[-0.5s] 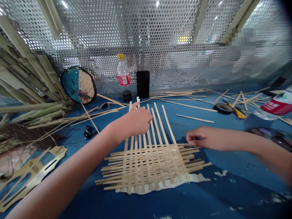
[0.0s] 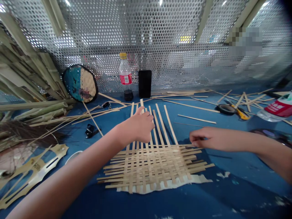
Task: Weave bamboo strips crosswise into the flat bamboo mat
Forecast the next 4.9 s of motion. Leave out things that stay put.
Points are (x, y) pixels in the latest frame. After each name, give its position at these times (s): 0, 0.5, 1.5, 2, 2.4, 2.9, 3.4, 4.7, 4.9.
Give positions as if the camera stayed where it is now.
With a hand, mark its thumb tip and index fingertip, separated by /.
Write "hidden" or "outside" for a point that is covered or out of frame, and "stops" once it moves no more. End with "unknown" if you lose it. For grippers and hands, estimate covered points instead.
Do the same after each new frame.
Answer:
thin bamboo strip: (161, 146) (161, 147) (154, 146) (153, 146) (153, 146) (154, 147) (154, 145) stops
left hand: (146, 134)/(146, 134) (146, 136)/(148, 131) (143, 130)/(149, 120) (139, 115)/(138, 117) (141, 114)/(141, 113) (143, 113)/(142, 109) (144, 129)/(141, 132) (136, 139)/(137, 140) (136, 138)/(138, 138)

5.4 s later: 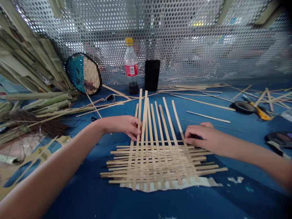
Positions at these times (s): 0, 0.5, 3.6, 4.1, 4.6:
left hand: (144, 136)/(141, 136) (144, 136)/(145, 134) (125, 144)/(130, 137) (116, 144)/(119, 142) (124, 127)/(124, 129)
right hand: (184, 140)/(191, 144) (186, 141)/(191, 146) (187, 138)/(193, 144) (192, 140)/(197, 144) (191, 137)/(186, 136)

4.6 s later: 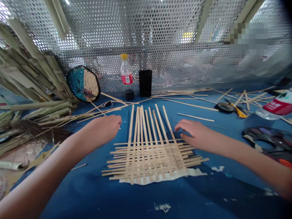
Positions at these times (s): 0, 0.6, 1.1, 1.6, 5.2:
woven bamboo mat: (151, 159) (152, 158) (152, 160) (151, 161) (150, 150)
left hand: (122, 129)/(122, 131) (148, 149)/(145, 144) (146, 147)/(144, 150) (141, 151)/(143, 147) (114, 77)/(117, 83)
right hand: (180, 135)/(177, 135) (158, 147)/(157, 144) (158, 147)/(156, 146) (159, 146)/(157, 147) unknown

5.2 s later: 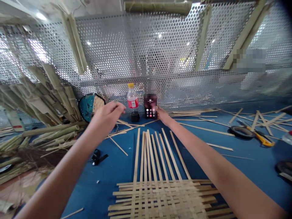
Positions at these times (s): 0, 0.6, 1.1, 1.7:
black smartphone: hidden (139, 100) (142, 96) (142, 107)
left hand: (123, 108)/(125, 112) (151, 114)/(135, 97) (153, 116)/(136, 92) (145, 119)/(140, 104)

